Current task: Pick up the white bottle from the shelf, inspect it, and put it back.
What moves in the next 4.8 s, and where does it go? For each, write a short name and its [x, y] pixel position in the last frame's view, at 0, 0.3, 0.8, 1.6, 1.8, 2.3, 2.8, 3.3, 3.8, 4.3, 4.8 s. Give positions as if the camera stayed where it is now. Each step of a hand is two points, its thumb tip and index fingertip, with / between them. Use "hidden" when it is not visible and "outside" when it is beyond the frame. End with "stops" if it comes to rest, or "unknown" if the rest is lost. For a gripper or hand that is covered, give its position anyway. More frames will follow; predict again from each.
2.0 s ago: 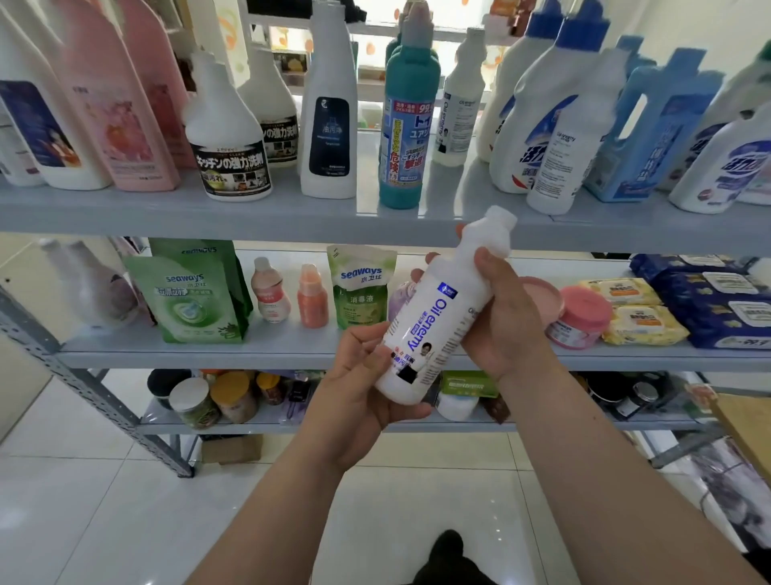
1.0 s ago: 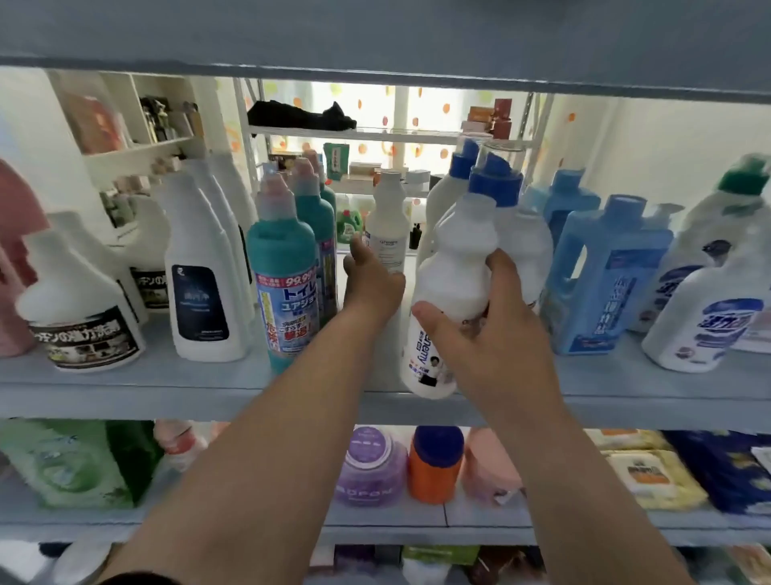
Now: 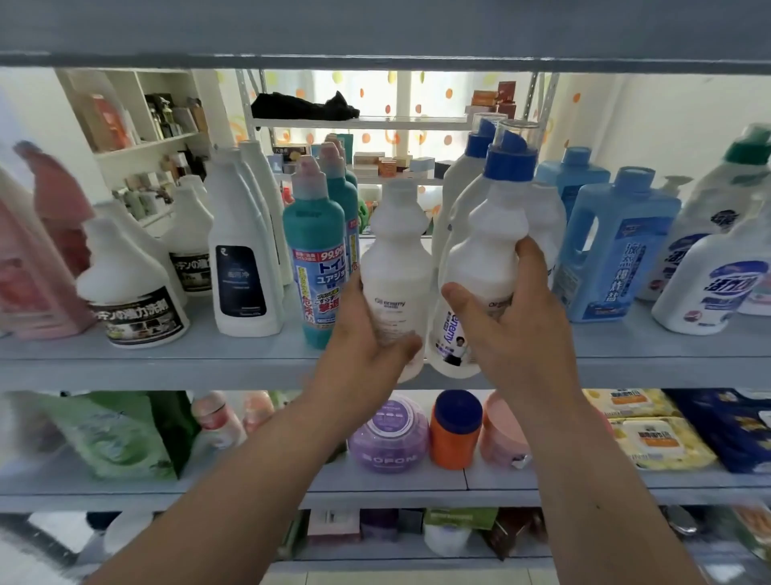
white Oil enemy bottle: [479, 283] [430, 271] [408, 235] [407, 216] stops
white Oil enemy bottle: [396, 280] [339, 344] [320, 386] [310, 419] [289, 439] [272, 514] [396, 502] [581, 556] [672, 551] [732, 579] outside
white Oil enemy bottle: [545, 235] [545, 235] [545, 235] [453, 262] [413, 250] [410, 257] stops
left hand: [415, 340]/[382, 272] [354, 393]/[335, 318] [323, 436]/[319, 360] [314, 469]/[315, 401] [291, 489]/[300, 416] [294, 526]/[264, 476] [361, 551]/[389, 511] [531, 567]/[540, 548] outside/[627, 563] outside/[704, 582] outside/[655, 540]
right hand: [451, 284]/[504, 230] [403, 268]/[450, 225] [386, 238]/[440, 198] [416, 317]/[483, 264] [382, 301]/[442, 248] [319, 511]/[313, 459] [438, 517]/[391, 490] [584, 494]/[525, 491] [661, 524]/[623, 474] [693, 507]/[641, 492] outside/[730, 511]

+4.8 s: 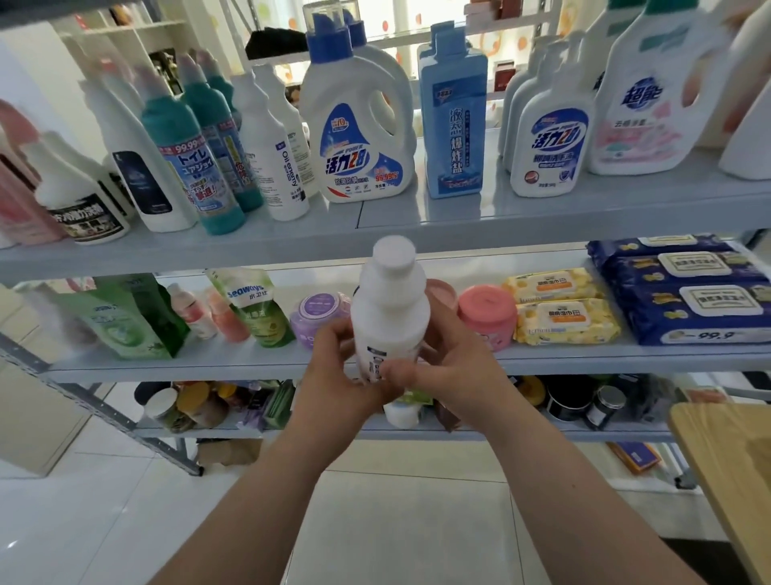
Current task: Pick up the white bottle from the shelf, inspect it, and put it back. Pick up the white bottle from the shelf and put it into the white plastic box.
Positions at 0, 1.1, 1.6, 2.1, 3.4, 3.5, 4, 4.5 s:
white Oil enemy bottle: [389, 316] [336, 261] [269, 172] [248, 160] [255, 151] stops
white detergent jug with blue cap: [355, 121] [355, 121] [355, 121] [355, 121] [337, 134] [338, 136] [339, 170] [383, 243]
left hand: [409, 382]/[365, 318] [372, 316]/[329, 284] [307, 219]/[265, 191] [293, 201]/[240, 175] [318, 250]/[302, 245] [318, 251]/[297, 233] [323, 204]/[295, 191] [345, 256]/[368, 269]
right hand: [380, 364]/[392, 284] [337, 289]/[352, 230] [282, 190]/[292, 150] [358, 165]/[397, 107] [365, 148]/[378, 146] [366, 151]/[380, 145] [397, 166]/[393, 169] [394, 268]/[376, 256]

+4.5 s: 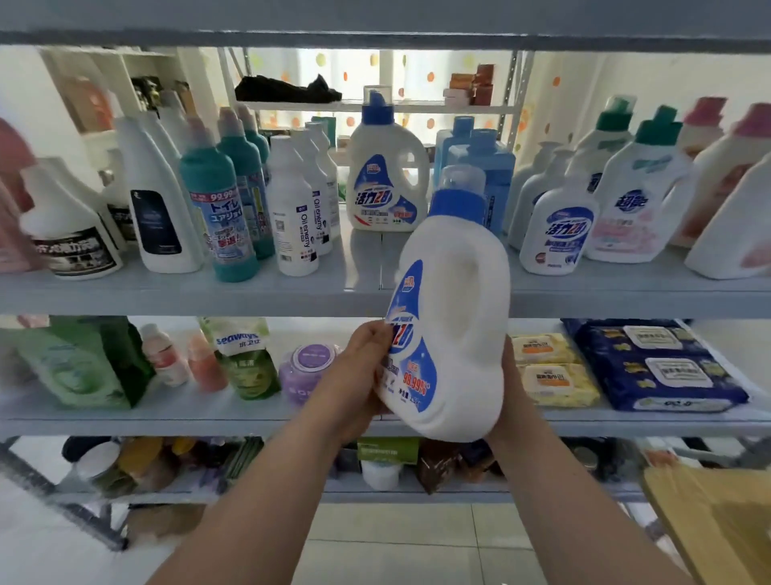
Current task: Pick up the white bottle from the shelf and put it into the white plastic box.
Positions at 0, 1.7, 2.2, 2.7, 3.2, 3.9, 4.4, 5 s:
white detergent jug with blue cap: [446, 320] outside outside outside outside outside outside hidden
left hand: [391, 323]/[404, 335] outside outside outside outside outside [739, 475]/[698, 440] [399, 362]/[390, 331]
right hand: [482, 354]/[433, 330] outside outside outside outside outside [754, 486]/[735, 457] [440, 345]/[434, 317]

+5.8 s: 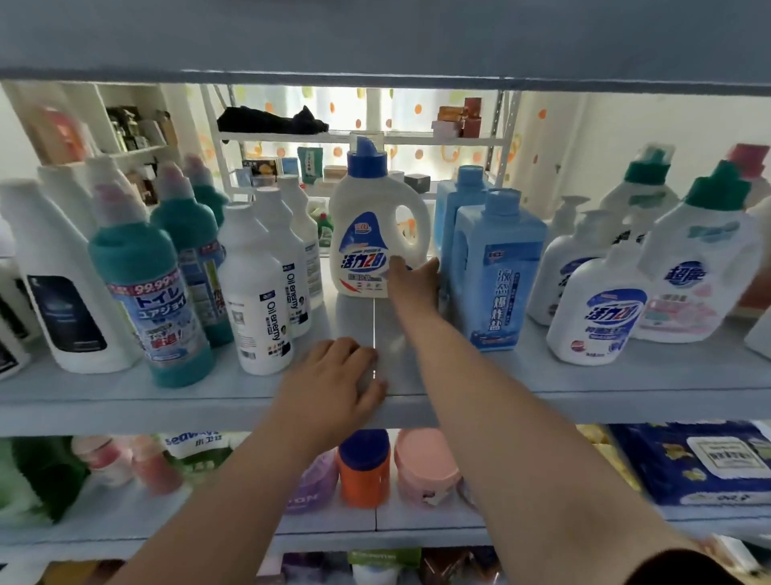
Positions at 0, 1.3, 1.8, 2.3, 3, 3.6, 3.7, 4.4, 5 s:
white detergent jug with blue cap: [377, 229] [390, 331] [372, 520] outside outside outside outside outside outside
left hand: [378, 376]/[367, 361] [358, 378]/[331, 335] [295, 540]/[332, 491] outside/[326, 571] outside outside outside outside outside
right hand: [394, 259]/[423, 258] [405, 383]/[446, 333] [445, 498]/[391, 469] outside outside outside/[476, 584] outside/[508, 581] outside outside

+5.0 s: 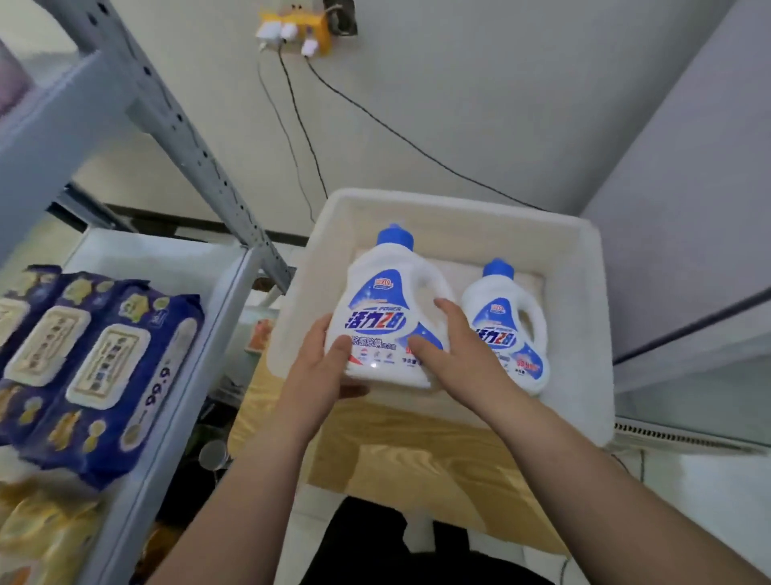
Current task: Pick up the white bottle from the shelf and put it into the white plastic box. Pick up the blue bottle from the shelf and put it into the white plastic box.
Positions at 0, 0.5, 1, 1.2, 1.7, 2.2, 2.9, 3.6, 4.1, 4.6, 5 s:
white detergent jug with blue cap: [388, 316] [411, 294] [409, 314] stops
left hand: [346, 339]/[345, 318] [379, 313]/[377, 291] [378, 328]/[381, 311] [380, 333]/[378, 316] [322, 430]/[299, 391] unknown
right hand: [413, 335]/[433, 298] [417, 317]/[431, 308] [414, 331]/[433, 327] [412, 331]/[428, 317] [360, 418]/[353, 371] outside unknown

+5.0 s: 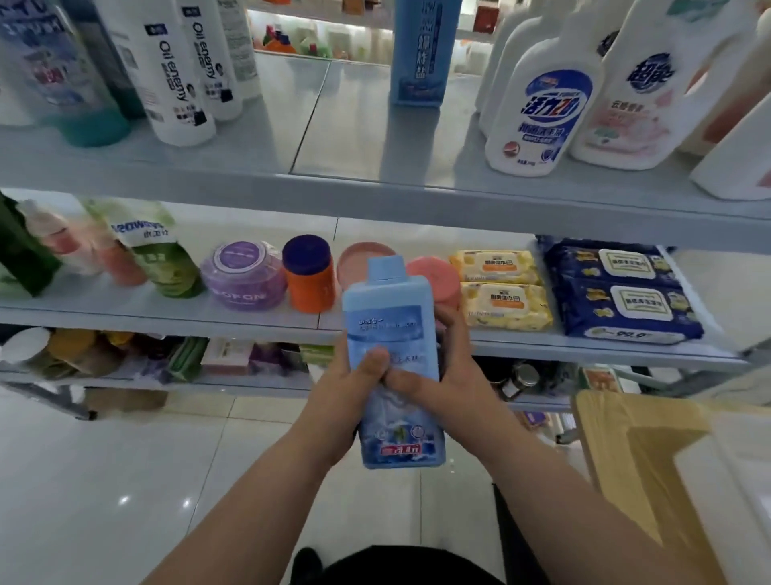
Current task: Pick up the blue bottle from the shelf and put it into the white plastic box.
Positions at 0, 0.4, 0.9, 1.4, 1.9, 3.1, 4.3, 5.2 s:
blue rectangular bottle with handle: [393, 364] [337, 372] [315, 413] [294, 406] [220, 401] [754, 582] outside outside
left hand: [396, 338]/[386, 330] [306, 326]/[352, 347] [307, 374]/[331, 389] [264, 372]/[296, 396] [243, 417]/[250, 380] outside/[735, 537] outside outside
right hand: [380, 373]/[419, 308] [363, 354]/[370, 331] [322, 388]/[338, 377] [315, 377]/[313, 363] [185, 435]/[273, 333] outside outside outside

